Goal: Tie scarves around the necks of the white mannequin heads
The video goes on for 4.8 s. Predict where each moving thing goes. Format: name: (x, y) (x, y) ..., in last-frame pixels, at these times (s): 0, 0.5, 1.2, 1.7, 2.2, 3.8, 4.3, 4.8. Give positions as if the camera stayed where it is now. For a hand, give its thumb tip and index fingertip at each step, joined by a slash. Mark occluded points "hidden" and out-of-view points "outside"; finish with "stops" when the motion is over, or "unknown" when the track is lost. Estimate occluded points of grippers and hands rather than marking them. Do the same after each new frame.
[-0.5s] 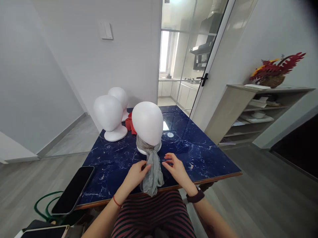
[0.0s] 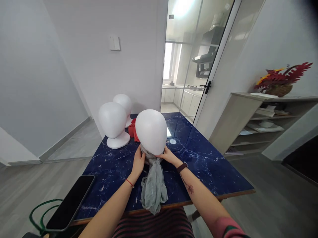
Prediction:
white mannequin head: (151, 132) (152, 133) (147, 133) (150, 133) (149, 131) (177, 105) stops
gray scarf: (154, 180) (154, 179) (153, 180) (154, 181) (155, 179) (175, 125) (175, 123) (174, 122)
right hand: (156, 155)/(157, 140) (166, 147)/(166, 144) (160, 147)/(160, 147) (161, 146)/(160, 149) (164, 145)/(160, 147) (183, 117)/(181, 118) (183, 116)/(181, 118) (186, 118)/(187, 119)

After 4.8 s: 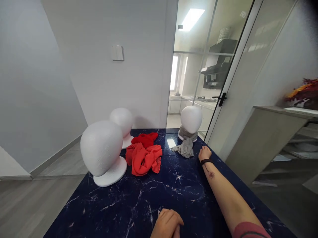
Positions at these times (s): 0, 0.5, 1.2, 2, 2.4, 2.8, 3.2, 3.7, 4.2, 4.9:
white mannequin head: (103, 152) (103, 152) (102, 151) (101, 155) (133, 168) (136, 168) (134, 168) stops
coral red scarf: (145, 159) (145, 159) (145, 159) (152, 175) (192, 178) (182, 169) (178, 184) (177, 187) (180, 184) (187, 188)
left hand: (177, 223)/(184, 230) (159, 214)/(164, 216) (115, 172)/(92, 167) (117, 174)/(102, 167) (143, 191)/(121, 183) (145, 193)/(123, 184) (147, 195)/(123, 183) (142, 202)/(122, 192) (178, 234)/(185, 216) (174, 233)/(172, 225)
right hand: (203, 141)/(204, 141) (164, 187)/(165, 187) (147, 185)/(146, 169) (166, 194)/(162, 187) (202, 200)/(203, 193) (185, 185)/(185, 178) (181, 187)/(175, 186) (193, 180)/(188, 176) unknown

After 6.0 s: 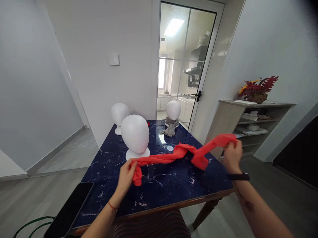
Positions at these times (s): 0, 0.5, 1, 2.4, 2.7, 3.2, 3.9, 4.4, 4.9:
coral red scarf: (180, 153) (162, 148) (158, 172) (161, 182) (158, 183) (155, 174) (147, 173) (145, 161) (140, 95)
left hand: (138, 161)/(140, 163) (65, 163)/(66, 167) (86, 185)/(87, 181) (146, 183)/(146, 181) (130, 184)/(135, 170) (98, 191)/(109, 177) (111, 186)/(122, 172) (108, 180)/(111, 183) (107, 115)/(108, 114)
right hand: (227, 141)/(224, 141) (236, 108)/(234, 109) (210, 141)/(213, 136) (181, 179)/(177, 172) (174, 183)/(168, 168) (175, 171)/(168, 167) (156, 177)/(151, 164) (161, 154)/(160, 157) (148, 96)/(146, 98)

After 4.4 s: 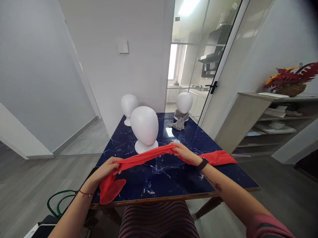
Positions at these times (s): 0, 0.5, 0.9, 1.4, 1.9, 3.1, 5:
white mannequin head: (145, 128) (145, 128) (145, 128) (153, 125) (151, 133) (156, 132) (154, 130)
coral red scarf: (154, 153) (150, 85) (170, 139) (182, 143) (178, 143) (183, 142) (187, 167)
left hand: (119, 168)/(122, 171) (117, 106)/(118, 105) (130, 134)/(132, 133) (143, 135)/(147, 137) (143, 143)/(145, 144) (157, 151)/(149, 143) (159, 149)/(147, 140)
right hand: (170, 148)/(169, 150) (158, 86)/(156, 89) (156, 123)/(156, 125) (159, 133)/(157, 134) (160, 141)/(156, 140) (166, 146)/(165, 144) (205, 193)/(197, 170)

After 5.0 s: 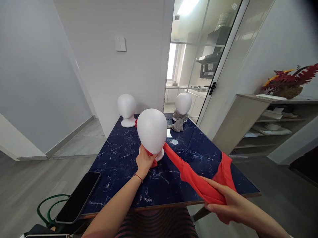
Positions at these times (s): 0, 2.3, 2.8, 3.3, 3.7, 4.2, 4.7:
coral red scarf: (186, 172) (140, 191) (155, 184) (179, 176) (142, 130) (144, 147) (155, 156)
right hand: (206, 203)/(196, 175) (123, 169)/(129, 153) (160, 237)/(155, 202) (219, 197)/(206, 183) (138, 100)/(139, 99) (158, 112)/(160, 114) unknown

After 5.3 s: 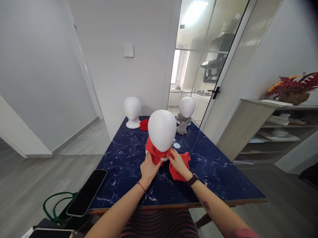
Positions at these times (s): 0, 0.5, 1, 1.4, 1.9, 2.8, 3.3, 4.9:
coral red scarf: (159, 155) (158, 154) (159, 153) (160, 152) (165, 154) (159, 156) (156, 155) (157, 152)
left hand: (161, 160)/(153, 151) (160, 156)/(144, 147) unknown
right hand: (168, 154)/(164, 152) (170, 155)/(167, 150) (183, 156)/(179, 152) (189, 163)/(185, 157) (180, 199)/(170, 193) (156, 163)/(152, 160) (153, 163)/(150, 155) (167, 143)/(166, 144)

